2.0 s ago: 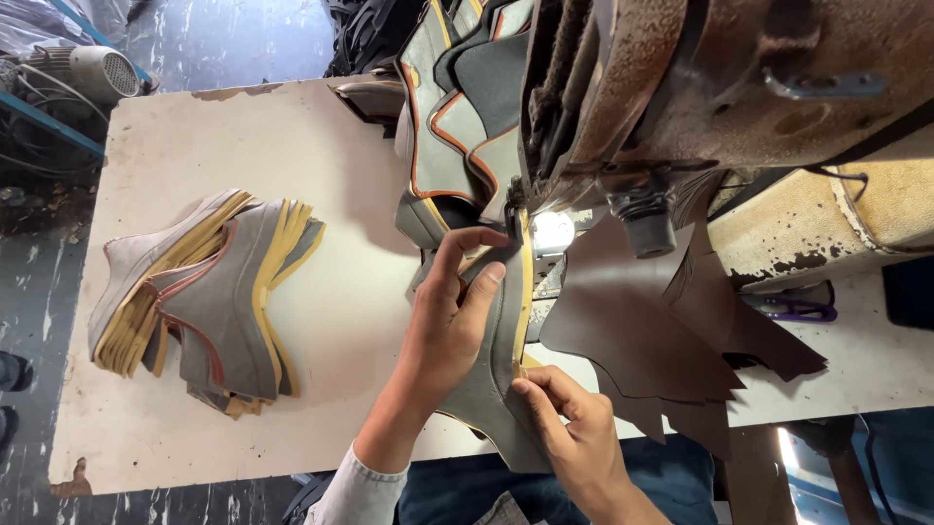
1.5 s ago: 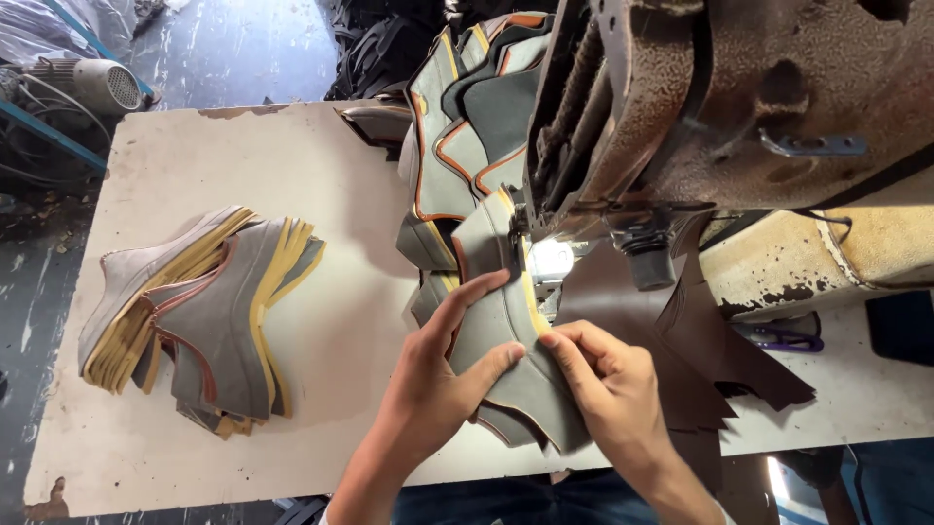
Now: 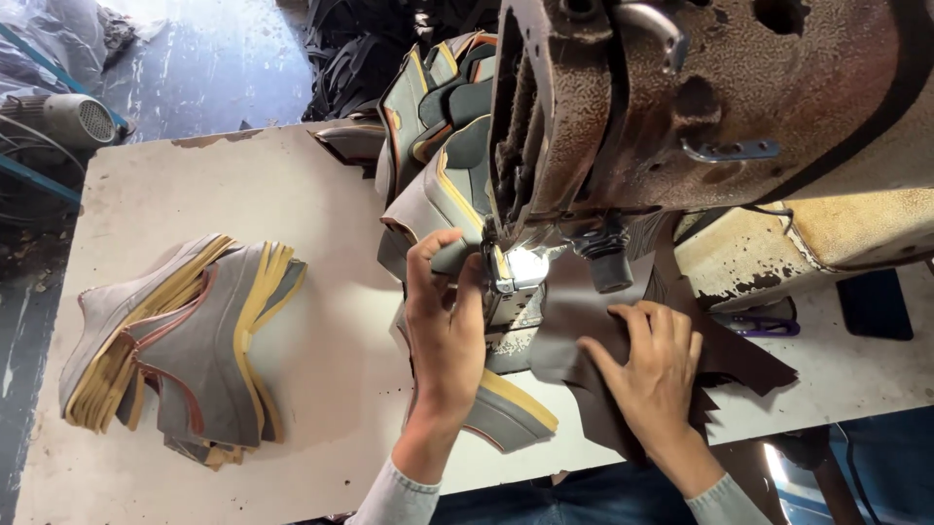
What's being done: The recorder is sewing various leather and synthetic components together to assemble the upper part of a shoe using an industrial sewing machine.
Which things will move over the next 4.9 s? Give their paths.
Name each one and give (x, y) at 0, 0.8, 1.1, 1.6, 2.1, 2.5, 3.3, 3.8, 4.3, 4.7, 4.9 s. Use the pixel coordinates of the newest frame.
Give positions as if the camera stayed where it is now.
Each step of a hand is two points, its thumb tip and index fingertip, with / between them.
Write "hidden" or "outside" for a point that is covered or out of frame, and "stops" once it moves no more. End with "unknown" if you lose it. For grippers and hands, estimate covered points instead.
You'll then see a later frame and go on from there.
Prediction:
grey shoe upper panel with yellow edge: (496, 408) (419, 381) (417, 400) (445, 372) (472, 410) (476, 391) (469, 307) (456, 267) (448, 222) (417, 186) (411, 198)
dark brown lining piece: (591, 350) (621, 372) (510, 386) hidden hidden hidden hidden hidden hidden hidden hidden
left hand: (483, 268)/(461, 237) (394, 385)/(380, 369) (396, 400)/(386, 386) (436, 413)/(450, 382) (457, 357)/(470, 309) (475, 325)/(481, 292) (478, 339)/(462, 274) (468, 302)/(426, 242) (480, 299)/(473, 276) (469, 268)/(454, 247) (445, 335)/(405, 301)
right hand: (578, 343)/(614, 306) (631, 360)/(641, 342) (543, 396)/(538, 397) (474, 411)/(461, 406) (521, 447)/(503, 430) (510, 431)/(497, 436) (519, 341)/(511, 347) (518, 349)/(507, 338) (511, 339)/(495, 337) (591, 340)/(616, 308) (614, 320)/(628, 311)

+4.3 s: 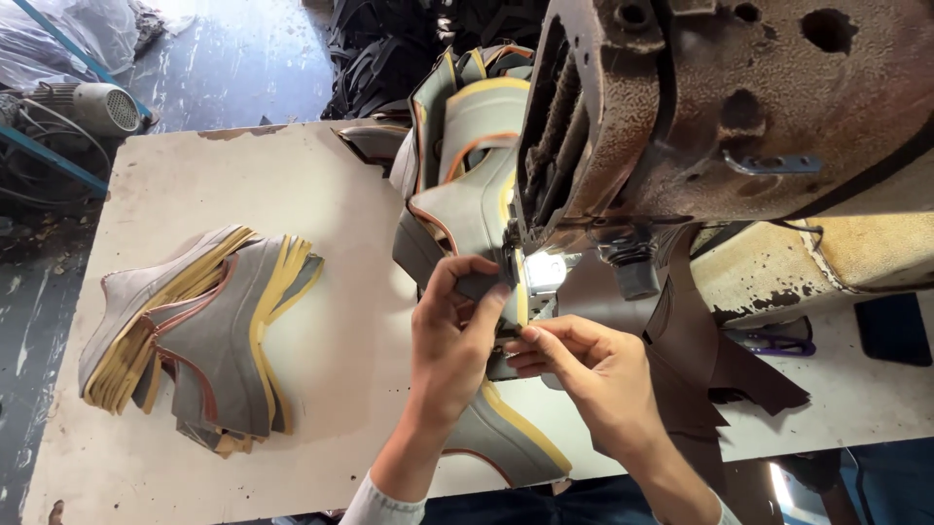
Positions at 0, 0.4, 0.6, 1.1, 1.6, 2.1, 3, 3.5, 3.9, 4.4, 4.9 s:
grey shoe upper panel with yellow edge: (474, 219) (445, 182) (381, 146) stops
grey shoe upper panel with yellow edge: (504, 437) (504, 437) (504, 437) (419, 381) (426, 426) (392, 419) (499, 426) (489, 392) (495, 355) (509, 293) (482, 223)
dark brown lining piece: hidden (601, 348) (606, 351) (606, 375) (498, 363) (469, 361) hidden hidden hidden hidden hidden
left hand: (504, 296)/(498, 273) (495, 265)/(481, 244) (465, 331)/(426, 296) (407, 401)/(404, 378) (395, 411)/(404, 368) (359, 421)/(375, 389) (485, 358)/(505, 319) (492, 306)/(501, 274) (499, 303)/(495, 255) (486, 283)/(487, 234) (502, 307)/(499, 274)
right hand: (532, 337)/(516, 335) (606, 344)/(633, 313) (631, 325)/(645, 316) (622, 384)/(617, 373) (536, 371)/(530, 359) (514, 363)/(512, 366) (541, 457)/(523, 443) (522, 426)/(510, 433) (538, 373)/(523, 377) (553, 333)/(547, 326) (520, 328)/(508, 330)

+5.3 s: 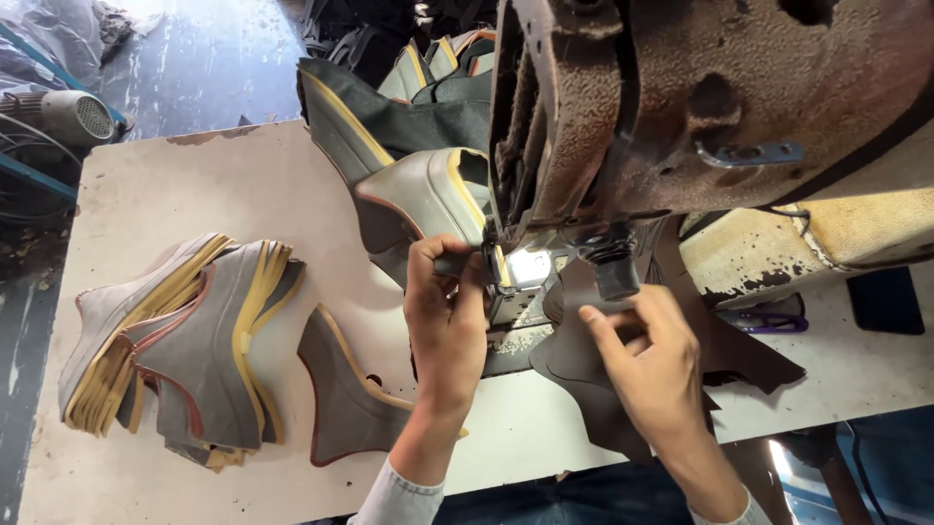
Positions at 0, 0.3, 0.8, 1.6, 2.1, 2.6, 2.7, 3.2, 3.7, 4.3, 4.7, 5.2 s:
grey shoe upper panel with yellow edge: (347, 401) (347, 401) (355, 431) (419, 501) outside (475, 479) (458, 453) (494, 466) (513, 434) (492, 412) (484, 398) (492, 341)
dark brown lining piece: (587, 357) (597, 346) (617, 354) (534, 388) (560, 377) (567, 373) (548, 392) hidden hidden hidden hidden hidden
left hand: (482, 267)/(470, 252) (442, 297)/(393, 250) (369, 411)/(272, 401) (445, 469)/(450, 448) outside/(482, 520) outside/(439, 516) (423, 479)/(426, 467) (464, 409)/(488, 389) (487, 412)/(491, 435) (491, 360)/(495, 311) (487, 319)/(487, 290) (499, 360)/(484, 285)
right hand: (581, 325)/(602, 291) (625, 320)/(637, 317) (658, 332)/(669, 321) (568, 397)/(562, 389) (600, 385)/(586, 379) (602, 391)/(588, 381) (567, 412)/(551, 404) (534, 458)/(529, 461) (561, 441)/(541, 441) (529, 459)/(508, 434) (515, 436)/(501, 435) (542, 369)/(525, 372)

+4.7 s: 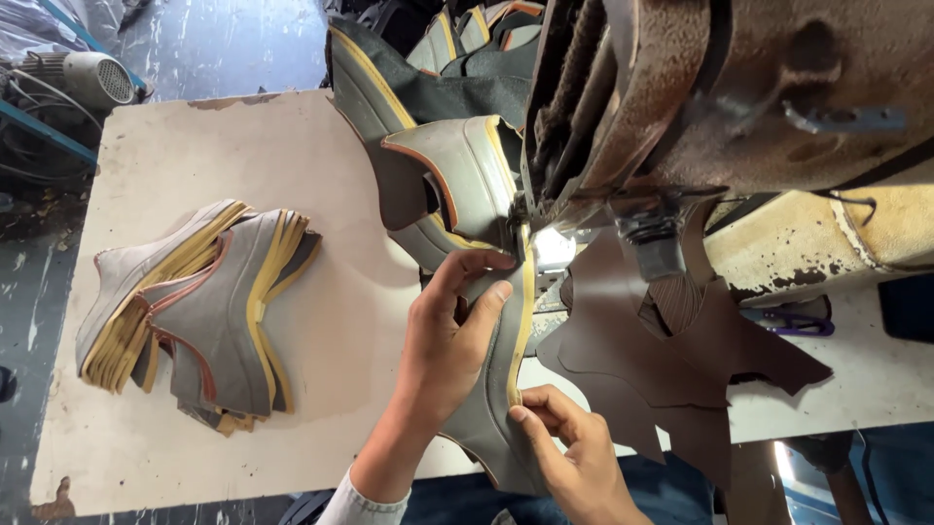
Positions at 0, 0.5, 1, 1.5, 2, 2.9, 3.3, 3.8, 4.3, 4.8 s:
grey shoe upper panel with yellow edge: (376, 117) (376, 117) (376, 117) (376, 117) (376, 117) (424, 111) (427, 108) (426, 115) (432, 117) (432, 127)
grey shoe upper panel with yellow edge: (493, 376) (505, 321) (494, 255) (471, 178) (420, 114) (444, 23) stops
stack of dark brown lining pieces: (664, 338) (664, 338) (664, 338) (664, 338) (664, 338) (669, 312) (668, 315) (664, 310) (651, 306) (645, 291)
left hand: (500, 296)/(502, 266) (511, 339)/(500, 260) (488, 257)/(449, 180) (500, 283)/(491, 246) (448, 239)/(456, 231) (440, 202)/(430, 117) (461, 213)/(432, 118) (436, 207)/(430, 122) (469, 212)/(433, 130) (225, 199)/(197, 190)
right hand: (520, 419)/(506, 416) (553, 352)/(536, 354) (550, 328)/(540, 322) (526, 309)/(514, 313) (572, 377)/(606, 319) (690, 337)/(674, 335) (666, 456)/(722, 366) (724, 334)/(754, 247) (584, 295)/(621, 232) (547, 383)/(562, 349)

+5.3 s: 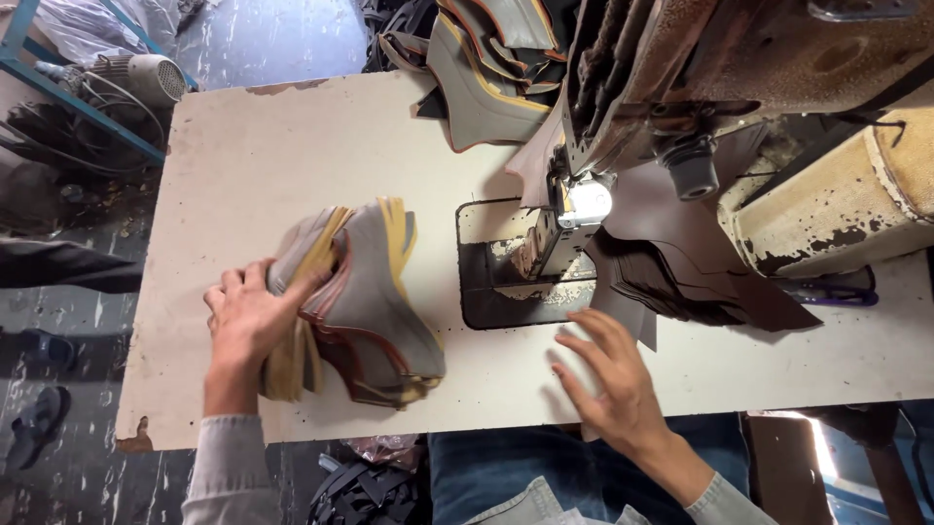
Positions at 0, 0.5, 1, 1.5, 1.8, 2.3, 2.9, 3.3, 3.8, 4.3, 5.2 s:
grey shoe upper panel with yellow edge: hidden hidden hidden hidden hidden (503, 248) (668, 248) (642, 270) (594, 262) (595, 219) (588, 93)
dark brown lining piece: hidden hidden hidden (729, 176) (759, 177) (622, 284) hidden hidden hidden hidden hidden
stack of pale grey shoe panels: (302, 284) (192, 326) (437, 266) (488, 256) (490, 258) (467, 246) stops
stack of grey shoe panels with red trim: (372, 306) (377, 295) (418, 241) stops
left hand: (317, 269)/(268, 263) (216, 292)/(157, 260) (466, 247)/(394, 212) (503, 252)/(445, 205) (501, 243)/(456, 207) (487, 258)/(436, 246) (582, 306)/(582, 301) (592, 261)/(615, 225) (568, 221)/(576, 189) (578, 230)/(564, 154) (567, 217)/(558, 168)
right hand: (550, 371)/(551, 340) (391, 385)/(370, 307) (608, 341)/(596, 320) (726, 169)/(738, 165) (762, 199)/(771, 182) (650, 302)/(640, 303) (644, 314)/(628, 331) (627, 365)/(595, 352) (573, 342)/(563, 346) (590, 286)/(576, 288) (587, 237)/(576, 238)

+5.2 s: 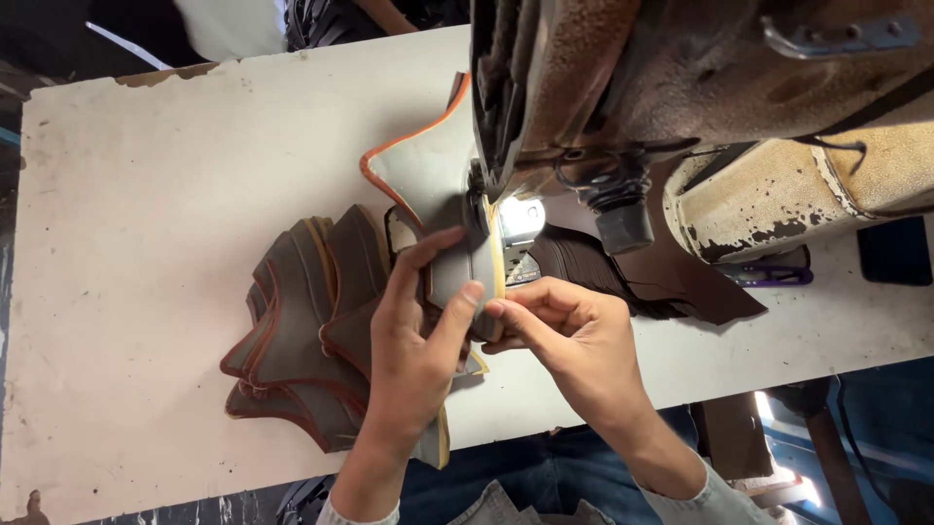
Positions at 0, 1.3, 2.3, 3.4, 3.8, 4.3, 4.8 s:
grey shoe upper panel with yellow edge: (445, 204) (389, 212) stops
grey shoe upper panel with yellow edge: hidden (387, 354) (480, 383) (466, 295) (454, 259) (445, 230) (434, 202)
left hand: (474, 291)/(458, 235) (357, 331)/(349, 333) (467, 334)/(479, 281) (480, 323)/(465, 252) (460, 254)/(411, 186) (476, 284)/(464, 247) (454, 228)/(449, 208)
right hand: (499, 313)/(489, 310) (626, 309)/(624, 284) (527, 421)/(502, 410) (523, 319)/(508, 315) (518, 321)/(509, 313) (497, 318)/(482, 318) (608, 232)/(641, 191)

